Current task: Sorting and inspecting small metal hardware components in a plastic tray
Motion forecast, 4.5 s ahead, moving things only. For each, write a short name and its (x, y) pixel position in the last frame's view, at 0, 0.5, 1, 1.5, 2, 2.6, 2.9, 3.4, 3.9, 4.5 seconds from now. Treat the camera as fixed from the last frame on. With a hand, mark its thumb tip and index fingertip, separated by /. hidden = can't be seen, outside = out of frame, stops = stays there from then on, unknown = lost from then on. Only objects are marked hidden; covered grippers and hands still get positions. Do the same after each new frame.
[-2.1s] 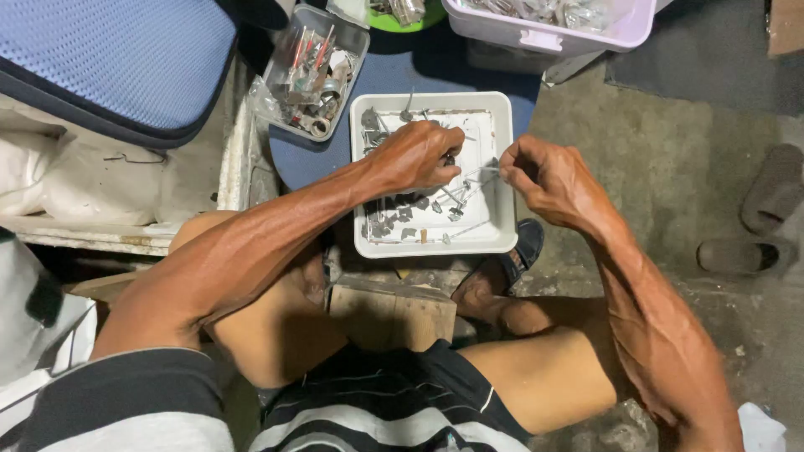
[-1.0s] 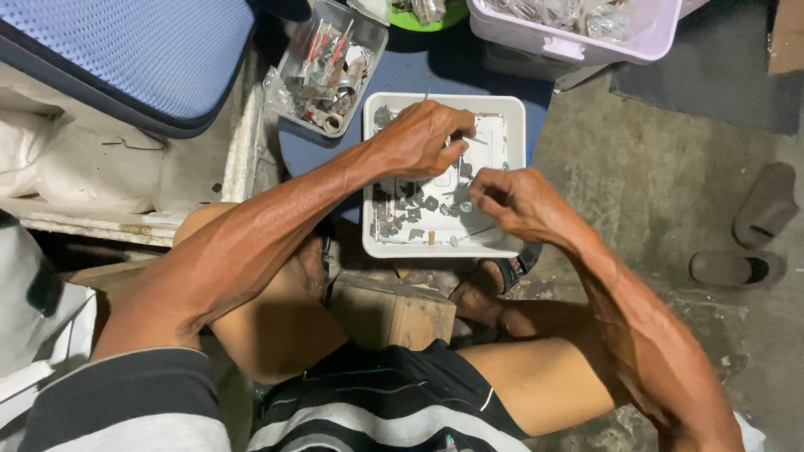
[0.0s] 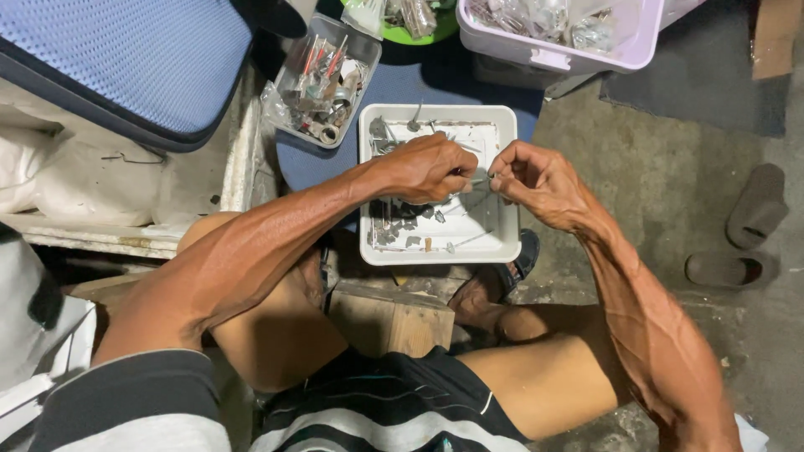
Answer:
metal roofing nail: hidden hidden hidden (489, 180) (478, 179) (485, 172) (476, 163) hidden hidden hidden
left hand: (467, 182)/(459, 189) (478, 188)/(477, 173) (463, 183)/(464, 183) (441, 221)/(438, 215) (470, 185)/(471, 173) (477, 175)/(481, 169) (480, 160)/(477, 158) (472, 154)/(445, 158) (435, 159)/(441, 154) (468, 171)/(467, 170)
right hand: (492, 189)/(491, 177) (483, 183)/(487, 169) (495, 195)/(496, 187) (499, 190)/(497, 173) (488, 184)/(487, 185) (489, 173)/(488, 187) (472, 172)/(473, 133) (485, 182)/(495, 171) (483, 178)/(481, 166) (488, 166)/(473, 138)

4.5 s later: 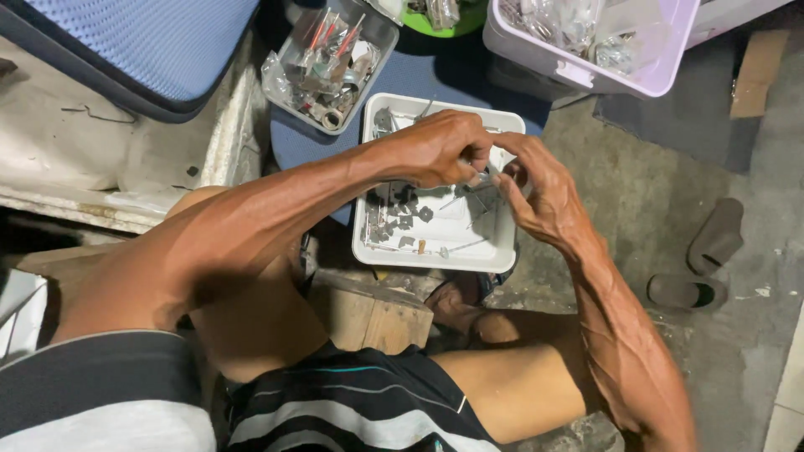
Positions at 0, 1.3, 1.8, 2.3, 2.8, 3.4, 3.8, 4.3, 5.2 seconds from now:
metal roofing nail: (487, 175) (482, 168) (502, 160) (474, 150) hidden hidden hidden hidden hidden
metal roofing nail: hidden hidden hidden hidden (488, 183) (498, 163) (488, 151) (443, 129) hidden
left hand: (475, 175)/(474, 175) (472, 165)/(481, 158) (499, 152)/(487, 155) (450, 144)/(443, 147) (449, 157)/(451, 150) (503, 157)/(501, 143) (483, 149)/(484, 147) (428, 104)/(432, 116) (473, 147)/(482, 142)
right hand: (498, 174)/(487, 143) (491, 172)/(493, 171) (486, 166)/(495, 146) (501, 174)/(505, 158) (493, 199)/(493, 180) (505, 169)/(506, 177) (494, 166)/(507, 139) (502, 161)/(508, 136) (493, 157)/(493, 147)

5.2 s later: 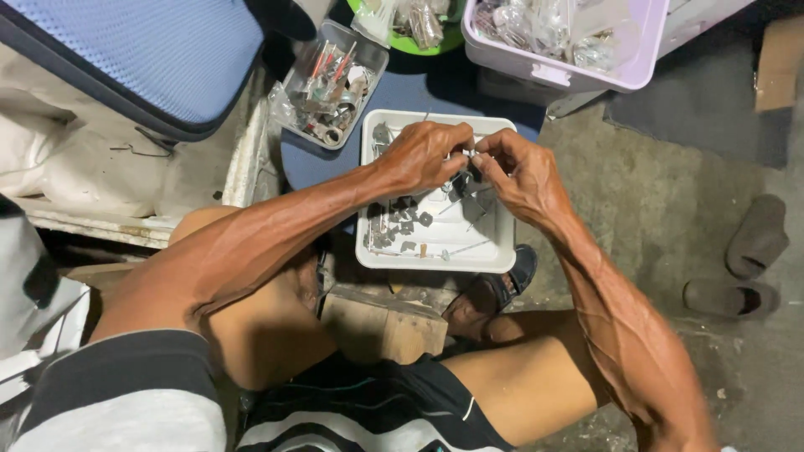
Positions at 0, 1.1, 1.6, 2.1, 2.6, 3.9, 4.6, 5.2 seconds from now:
metal roofing nail: hidden hidden hidden hidden hidden (451, 180) (461, 154) (462, 166)
left hand: (460, 153)/(468, 148) (460, 155)/(457, 155) (463, 164)/(466, 157) (428, 138)/(424, 145) (420, 159)/(424, 154) (455, 142)/(459, 135) (454, 154)/(459, 140) (450, 171)/(454, 172)
right hand: (480, 161)/(479, 152) (472, 153)/(475, 155) (468, 162)/(473, 155) (489, 171)/(487, 161) (472, 184)/(470, 174) (450, 177)/(450, 175) (476, 171)/(474, 171) (470, 172)/(466, 173)

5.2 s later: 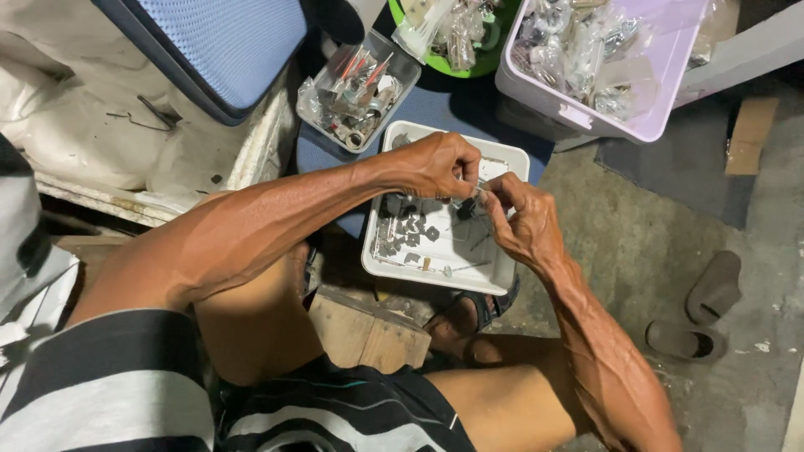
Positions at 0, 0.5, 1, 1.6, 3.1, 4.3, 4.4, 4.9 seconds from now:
left hand: (469, 189)/(473, 190) (430, 177)/(431, 173) (435, 193)/(430, 186) (478, 179)/(485, 170) (434, 207)/(432, 209) (472, 179)/(479, 170) (471, 187)/(480, 169) (453, 165)/(446, 164)
right hand: (488, 193)/(485, 194) (487, 197)/(486, 190) (480, 194)/(477, 184) (496, 187)/(489, 188) (478, 205)/(472, 187) (475, 196)/(485, 175) (476, 198)/(481, 181) (484, 208)/(496, 195)

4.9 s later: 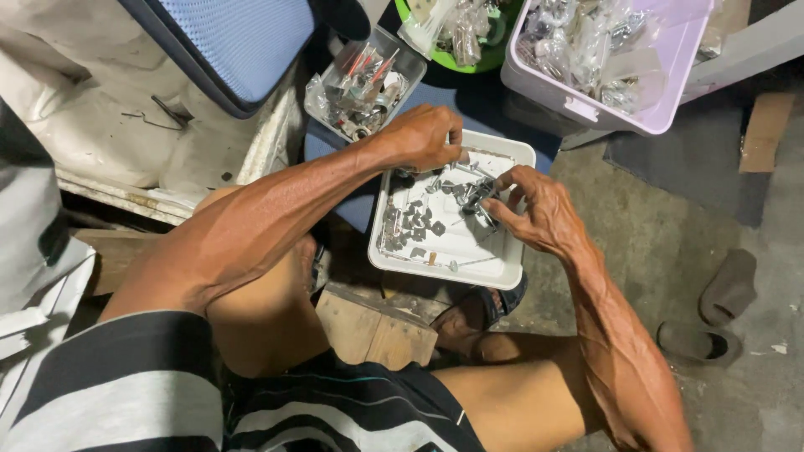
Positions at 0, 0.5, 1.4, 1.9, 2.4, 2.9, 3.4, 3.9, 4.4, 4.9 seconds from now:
metal roofing nail: hidden hidden hidden hidden hidden hidden (485, 181) (485, 181) (478, 170) (471, 169)
left hand: (457, 161)/(450, 160) (433, 162)/(430, 165) (482, 182)/(485, 176) (493, 180)/(485, 170) (435, 141)/(431, 146) (436, 161)/(432, 166) (479, 180)/(479, 174) (476, 182)/(482, 174) (475, 169)/(465, 170) (468, 173)/(459, 178)
right hand: (488, 202)/(499, 190) (487, 199)/(489, 190) (498, 187)/(491, 188) (485, 189)/(492, 176) (495, 191)/(499, 182) (489, 195)/(490, 187) (494, 190)/(484, 187) (489, 188)/(485, 186) (478, 187)/(492, 146) (472, 188)/(484, 165)

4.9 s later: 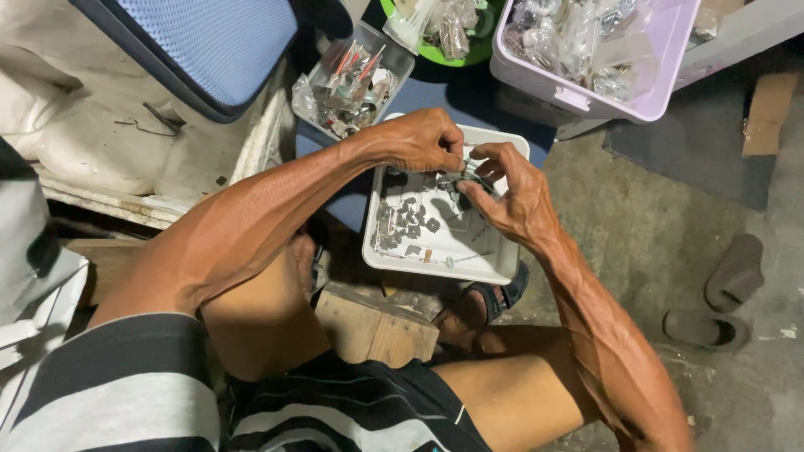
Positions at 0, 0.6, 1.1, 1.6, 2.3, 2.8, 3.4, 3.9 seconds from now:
metal roofing nail: hidden hidden hidden (477, 178) (485, 161) (479, 157) hidden hidden
left hand: (462, 167)/(453, 172) (428, 151)/(419, 157) (429, 140)/(427, 146) (456, 147)/(453, 154) (474, 162)/(476, 153) (478, 157)/(475, 156) (424, 144)/(431, 148) (447, 131)/(452, 129)
right hand: (465, 182)/(476, 158) (468, 198)/(482, 185) (475, 197)/(480, 186) (481, 186)/(476, 167) (494, 168)/(491, 170) (479, 169)/(487, 145) (481, 180)/(491, 174) (482, 187)/(487, 180)

